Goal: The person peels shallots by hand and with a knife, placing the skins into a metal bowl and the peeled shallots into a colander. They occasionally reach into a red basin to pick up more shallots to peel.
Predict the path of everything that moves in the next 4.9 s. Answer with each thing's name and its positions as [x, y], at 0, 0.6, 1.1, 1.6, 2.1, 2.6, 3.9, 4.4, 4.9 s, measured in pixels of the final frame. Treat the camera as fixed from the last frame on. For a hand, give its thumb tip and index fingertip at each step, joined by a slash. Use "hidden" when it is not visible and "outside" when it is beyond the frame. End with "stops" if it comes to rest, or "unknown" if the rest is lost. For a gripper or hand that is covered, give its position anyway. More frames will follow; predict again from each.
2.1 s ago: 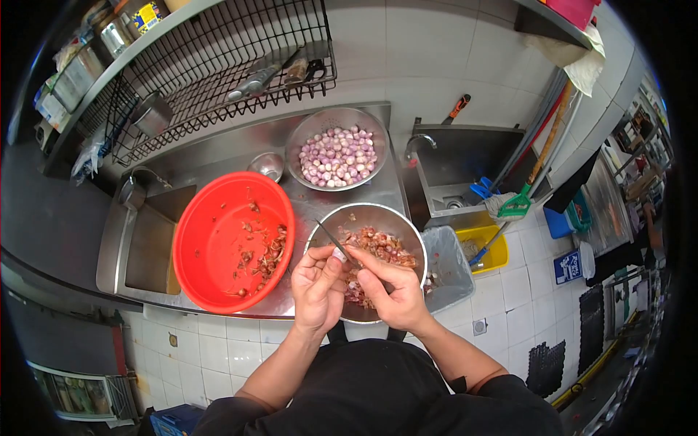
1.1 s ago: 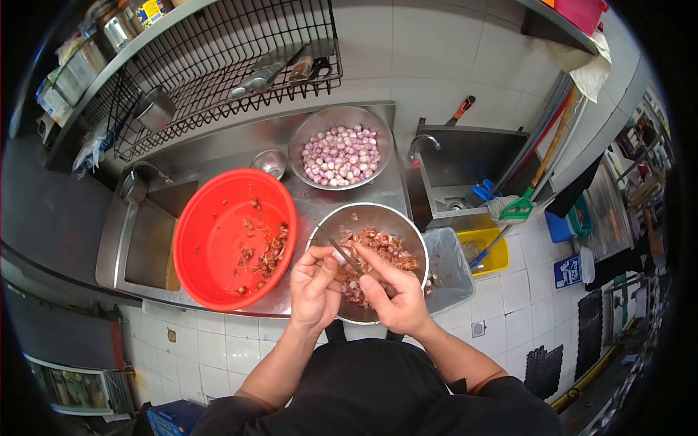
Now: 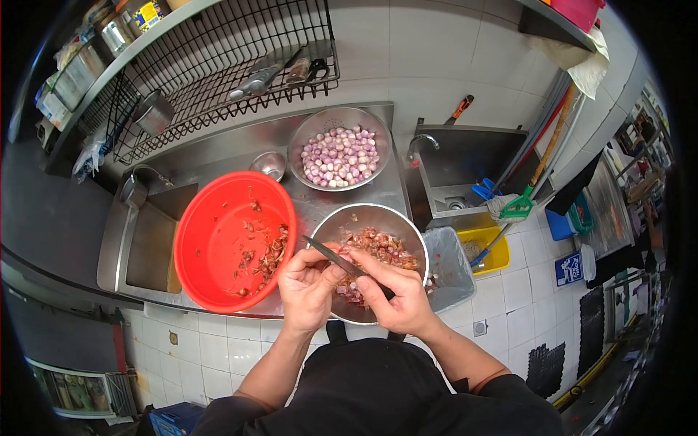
small paring knife: [347, 266] [344, 255] [346, 264] [364, 246] [354, 244] [372, 255] [351, 251] [371, 226] [359, 252]
small shallot: [333, 259] [337, 256] [331, 253] [338, 253] [341, 255] [310, 171] hidden hidden hidden
left hand: [339, 263]/[331, 248] [338, 259]/[332, 243] [342, 263]/[335, 239] [336, 261]/[329, 235] [334, 261]/[331, 239] [314, 165]/[307, 159] [348, 253]/[340, 238] [347, 253]/[349, 233] [324, 252]/[328, 234]
right hand: [362, 279]/[355, 248] [360, 274]/[352, 246] [360, 279]/[356, 246] [374, 262]/[368, 240] [363, 268]/[356, 240] [382, 261]/[383, 279] [366, 269]/[367, 232] [384, 253]/[372, 239] [372, 268]/[373, 255]

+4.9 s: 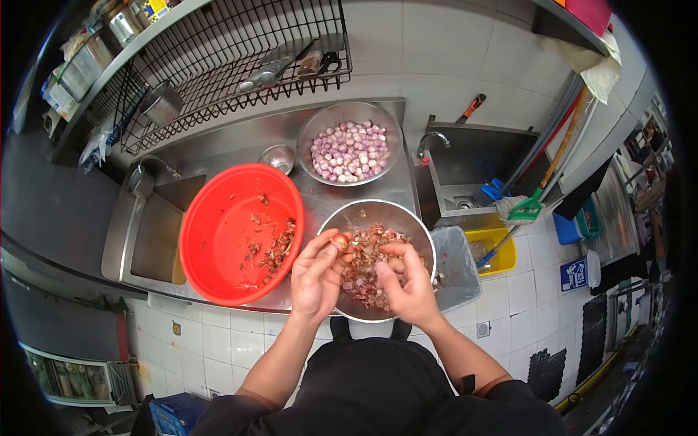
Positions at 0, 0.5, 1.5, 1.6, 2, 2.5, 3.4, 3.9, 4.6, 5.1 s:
small paring knife: [366, 249] [344, 249] [355, 238] [357, 243] [347, 241] [343, 242] [358, 241] [370, 223] [364, 251] [369, 245]
left hand: [331, 248]/[336, 229] [343, 255]/[335, 235] [332, 242]/[339, 224] [334, 240]/[338, 223] [335, 239]/[337, 222] [335, 249]/[336, 229] [342, 260]/[342, 236] [336, 252]/[337, 227] [334, 253]/[332, 232] [329, 252]/[329, 232]
right hand: [380, 266]/[381, 252] [359, 265]/[353, 235] [372, 257]/[370, 232] [364, 260]/[358, 232] [362, 260]/[360, 233] [363, 269]/[357, 241] [371, 258]/[361, 234] [385, 245]/[378, 233] [371, 272]/[363, 244] [374, 257]/[368, 233]

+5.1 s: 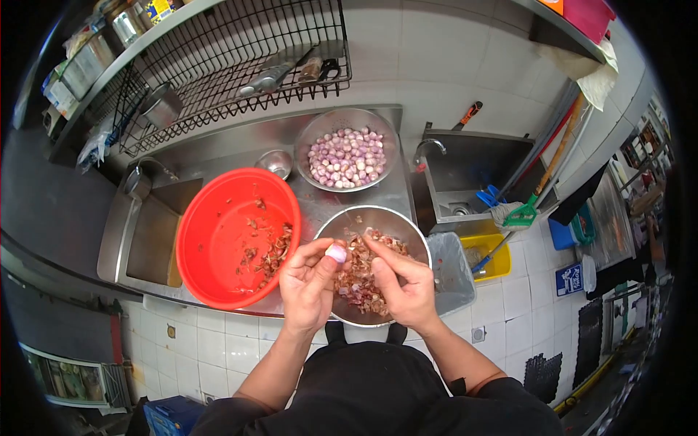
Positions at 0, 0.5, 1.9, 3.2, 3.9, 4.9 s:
small paring knife: [366, 251] [348, 264] [347, 262] [363, 234] [391, 273] [387, 242]
small shallot: [336, 253] [344, 256] [345, 253] [344, 254] [381, 265] hidden
left hand: [327, 257]/[327, 237] [340, 264]/[340, 241] [342, 261]/[342, 237] [341, 262]/[338, 240] [381, 271]/[369, 257] [345, 199]/[349, 202]
right hand: [372, 262]/[366, 239] [364, 278]/[360, 242] [363, 275]/[357, 244] [379, 257]/[369, 240] [407, 284]/[395, 255] [385, 259]/[392, 266]

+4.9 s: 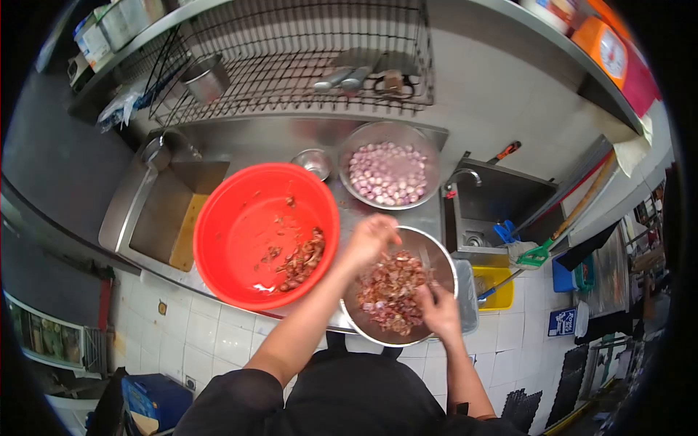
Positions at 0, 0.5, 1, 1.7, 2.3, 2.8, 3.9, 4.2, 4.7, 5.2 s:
small paring knife: [426, 268] [418, 289] [405, 292] [409, 276] [435, 253] hidden [410, 256] [414, 276] [400, 284] [405, 287]
small shallot: hidden hidden [301, 233] [400, 278] [390, 264] [384, 265] [392, 269] [383, 265] [390, 267] [393, 267]
left hand: [395, 220]/[396, 223] [315, 227]/[317, 226] [301, 238]/[299, 227] [405, 285]/[404, 270] [381, 262]/[391, 246] [377, 264]/[383, 252] [382, 265]/[387, 252] [370, 256]/[384, 248] [387, 271]/[392, 252] [388, 274]/[392, 255]
right hand: [423, 284]/[425, 291] [407, 295]/[410, 301] [403, 299]/[412, 283] [422, 297]/[423, 264] [444, 274]/[432, 273] [414, 295]/[418, 269] [423, 273]/[409, 263] [420, 280]/[419, 272] [407, 298]/[408, 274] [418, 304]/[422, 274]

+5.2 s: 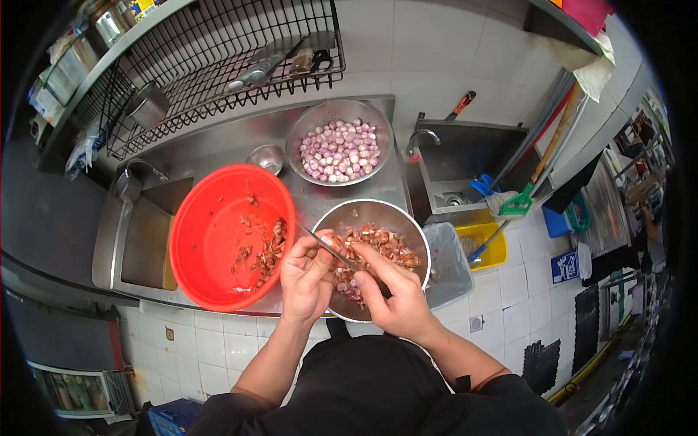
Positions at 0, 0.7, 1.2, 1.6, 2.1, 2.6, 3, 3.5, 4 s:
small paring knife: [342, 258] [360, 245] [349, 239] [337, 258] [355, 244] [353, 231] [370, 221] [390, 232] [375, 246]
small shallot: [328, 241] [331, 251] [333, 249] [333, 249] [337, 253] [339, 252] [343, 249] [335, 241] hidden
left hand: [324, 249]/[326, 229] [322, 258]/[325, 238] [327, 257]/[326, 237] [334, 259]/[328, 238] [329, 258]/[333, 234] [325, 255]/[337, 232] [329, 249]/[341, 230] [326, 239]/[336, 223] [279, 177]/[282, 176]
right hand: [360, 275]/[358, 242] [367, 264]/[360, 235] [364, 261]/[356, 235] [358, 276]/[347, 243] [367, 262]/[359, 234] [371, 258]/[361, 238] [383, 245]/[375, 227] [398, 246]/[393, 234] [383, 260]/[377, 256]

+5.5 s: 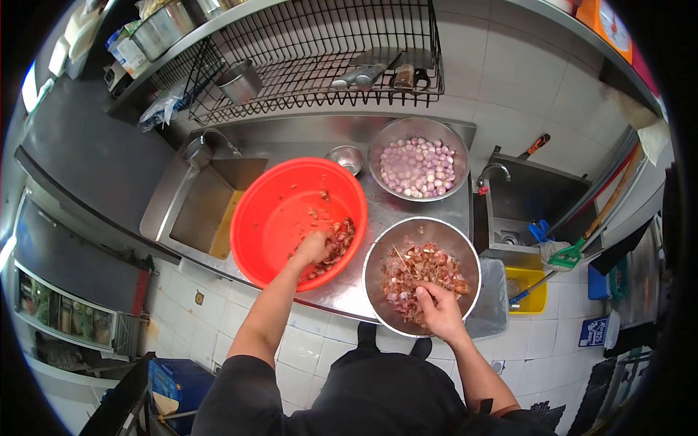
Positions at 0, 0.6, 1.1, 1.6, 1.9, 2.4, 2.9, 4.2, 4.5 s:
small paring knife: [409, 269] [405, 265] [411, 263] [426, 245] [449, 238] [411, 267] [420, 257] [413, 253] [427, 255]
small shallot: hidden [350, 230] [404, 255] [418, 256] [402, 254] [405, 266] [414, 272] [409, 250] [407, 251]
left hand: [335, 242]/[332, 241] [349, 233]/[351, 221] [402, 263]/[400, 247] [409, 256]/[418, 239] [392, 253]/[402, 234] [404, 268]/[399, 249] [406, 273]/[409, 252] [407, 255]/[410, 239] [402, 253]/[408, 238]
right hand: [418, 289]/[414, 285] [416, 284]/[414, 268] [417, 282]/[419, 250] [438, 271]/[428, 252] [454, 261]/[447, 248] [423, 293]/[429, 261] [430, 283]/[423, 262] [424, 275]/[429, 248] [431, 274]/[426, 254]

